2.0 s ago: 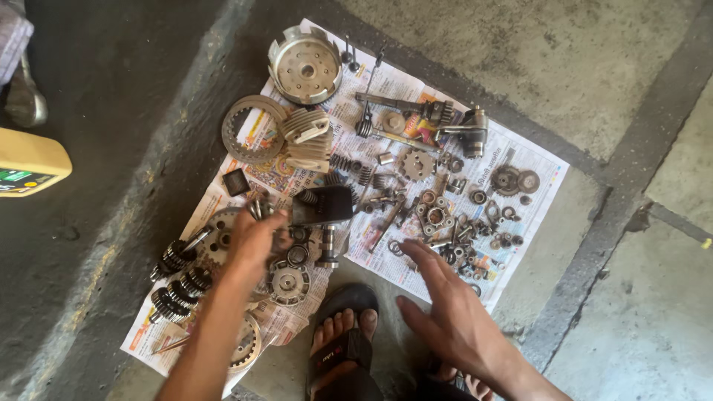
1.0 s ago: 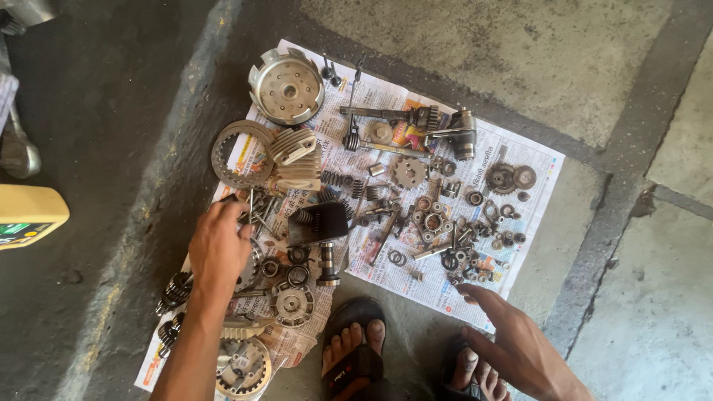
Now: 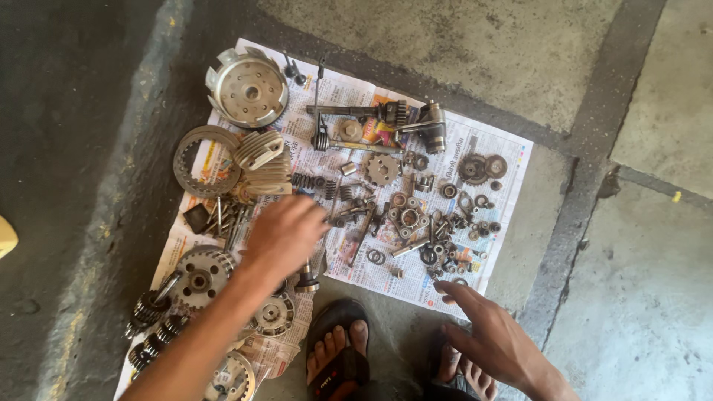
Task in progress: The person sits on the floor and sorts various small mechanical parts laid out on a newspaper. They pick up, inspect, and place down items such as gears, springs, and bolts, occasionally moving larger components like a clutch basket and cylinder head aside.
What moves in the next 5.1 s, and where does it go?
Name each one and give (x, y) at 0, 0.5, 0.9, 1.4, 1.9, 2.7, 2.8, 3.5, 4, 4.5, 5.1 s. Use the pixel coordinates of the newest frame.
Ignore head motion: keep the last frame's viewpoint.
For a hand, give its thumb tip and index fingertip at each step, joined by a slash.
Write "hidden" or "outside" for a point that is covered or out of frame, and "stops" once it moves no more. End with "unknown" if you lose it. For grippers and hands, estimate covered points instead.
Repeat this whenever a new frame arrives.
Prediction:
small silver bolt: hidden hidden hidden hidden hidden (458, 233) (456, 237) (462, 250) (445, 236) (472, 249) (477, 252)
left hand: (327, 226)/(323, 216) (340, 207)/(344, 197) (360, 191)/(364, 188) (387, 198)/(390, 192) (358, 194)/(357, 179) (410, 186)/(414, 178) (404, 179)/(402, 174) (388, 137)/(375, 142) (446, 242)/(440, 240) (409, 163)/(421, 155) (402, 161)/(404, 155)
right hand: (446, 328)/(436, 280) (458, 333)/(450, 285) (456, 290)/(446, 254) (415, 177)/(414, 172) (406, 182)/(412, 183) (455, 237)/(455, 226) (457, 244)/(456, 232) (469, 260)/(462, 242) (443, 244)/(437, 228) (470, 253)/(471, 247) (477, 256)/(477, 251)

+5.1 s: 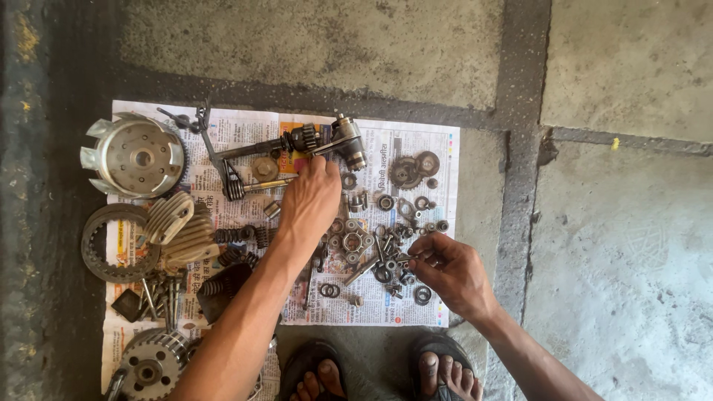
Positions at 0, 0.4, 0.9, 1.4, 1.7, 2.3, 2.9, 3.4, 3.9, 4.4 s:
small silver bolt: (412, 258) (420, 272) (414, 295) (404, 307) (402, 305) (405, 307) (410, 302) (415, 307) stops
left hand: (320, 179)/(321, 173) (353, 246)/(357, 241) (382, 278)/(397, 259) (390, 287)/(400, 263) (386, 286)/(402, 265) (391, 288)/(409, 269) (394, 285)/(412, 265) (407, 310)/(407, 301) (408, 313)/(413, 311) (408, 315)/(415, 314)
right hand: (412, 263)/(413, 257) (420, 279)/(419, 271) (415, 305)/(412, 289) (416, 318)/(413, 300) (415, 320)/(412, 304) (413, 321)/(411, 302) (411, 315)/(418, 298) (415, 318)/(419, 291) (416, 316)/(410, 301) (416, 322)/(410, 310)

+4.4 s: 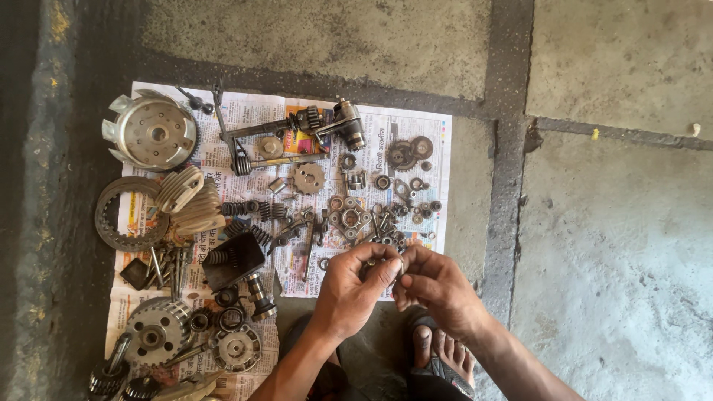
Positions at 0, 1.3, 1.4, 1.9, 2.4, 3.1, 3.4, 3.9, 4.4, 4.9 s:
small silver bolt: (402, 265) (390, 269) (391, 270) (399, 255) (396, 258) (403, 283) (406, 285) (398, 293) (421, 263) (426, 253)
left hand: (396, 267)/(403, 268) (377, 253)/(383, 249) (378, 256)/(381, 249) (389, 269)/(384, 263) (391, 271)/(385, 268) (394, 289)/(395, 284) (398, 288)/(401, 282) (395, 298)/(395, 281) (381, 244)/(378, 247) (378, 220)/(374, 221)
right hand: (404, 278)/(399, 270) (395, 277)/(395, 270) (397, 274)/(399, 267) (407, 260)/(407, 254) (405, 263)/(404, 253) (409, 287)/(404, 275) (410, 292)/(405, 280) (406, 299)/(394, 283) (427, 265)/(418, 256) (431, 257)/(424, 248)

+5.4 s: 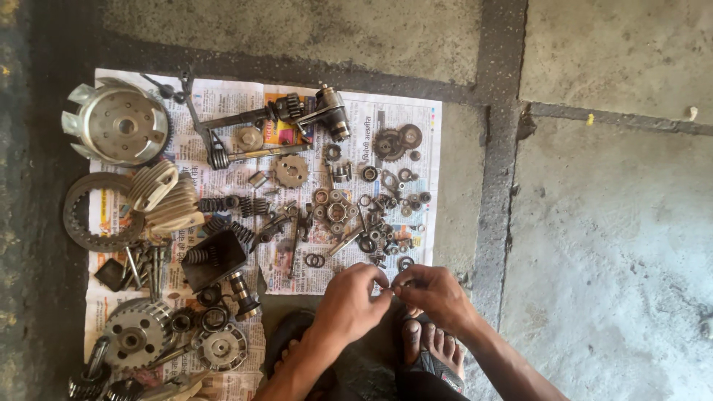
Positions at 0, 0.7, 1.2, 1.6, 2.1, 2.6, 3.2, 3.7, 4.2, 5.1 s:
small silver bolt: (393, 288) (382, 294) (388, 299) (396, 286) (458, 243) (455, 244) (459, 242) stops
left hand: (388, 295)/(382, 288) (363, 270)/(372, 263) (375, 272)/(391, 271) (361, 266)/(374, 260) (369, 245)/(365, 250) (362, 234)/(363, 228) (371, 243)/(368, 230) (364, 226)/(366, 218) (354, 218)/(359, 218) (396, 215)/(398, 206)
right hand: (400, 292)/(396, 289) (393, 306)/(393, 293) (391, 302)/(390, 293) (396, 301)/(398, 290) (454, 257)/(458, 245) stops

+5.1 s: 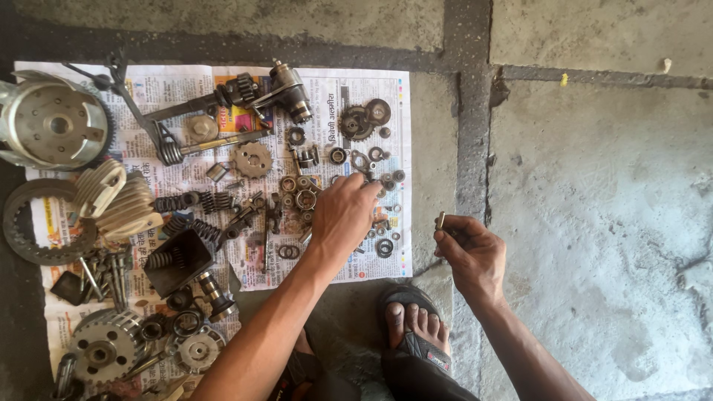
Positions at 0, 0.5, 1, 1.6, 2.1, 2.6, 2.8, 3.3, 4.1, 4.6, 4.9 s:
small silver bolt: (440, 221) (444, 220) (445, 222) (442, 225) (398, 256) (380, 279) (374, 283) (375, 283) (373, 287) (374, 293) (374, 298)
small metal nut: hidden hidden hidden hidden (391, 241) (376, 272) (371, 276) (370, 276) hidden hidden hidden
left hand: (371, 196)/(373, 185) (369, 192)/(365, 184) (338, 232)/(351, 224) (389, 239)/(389, 235) (392, 241)/(391, 238) (373, 278)/(371, 271) (369, 280)/(369, 274) (365, 288)/(362, 280) (360, 285)/(364, 286) (362, 289)/(368, 291) (363, 290)/(368, 299)
right hand: (437, 235)/(441, 222) (442, 235)/(444, 223) (442, 235)/(445, 223) (439, 239)/(442, 227) (403, 269)/(402, 258) (388, 291)/(385, 280) (383, 297)/(380, 286) (383, 295)/(379, 282) (378, 303)/(375, 278) (378, 308)/(375, 285) (378, 312)/(375, 290)

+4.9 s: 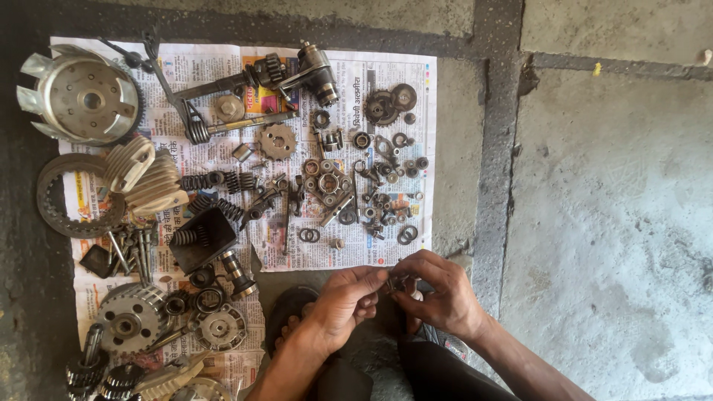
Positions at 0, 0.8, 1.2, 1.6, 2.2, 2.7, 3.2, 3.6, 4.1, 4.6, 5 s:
small silver bolt: (392, 282) (387, 268) (390, 267) (388, 265) (388, 264) (388, 280) (392, 287) (393, 284) (367, 263) (331, 256) (326, 244)
small metal nut: hidden (390, 272) (393, 270) hidden hidden hidden hidden hidden hidden (331, 259) hidden
left hand: (381, 273)/(385, 283) (375, 269)/(383, 262) (384, 271)/(390, 263) (387, 274)/(391, 264) (390, 273)/(391, 265) (380, 274)/(387, 273) (383, 280)/(388, 287) (384, 278)/(392, 282) (353, 258)/(374, 256) (327, 240)/(341, 232) (332, 247)/(337, 236)
right hand: (395, 295)/(394, 274) (395, 284)/(395, 273) (397, 279)/(395, 270) (396, 279)/(396, 270) (395, 282)/(395, 272) (394, 292)/(394, 271) (395, 299)/(395, 275) (396, 293)/(396, 275) (374, 308)/(363, 286) (429, 223)/(424, 213) (409, 247)/(410, 240)

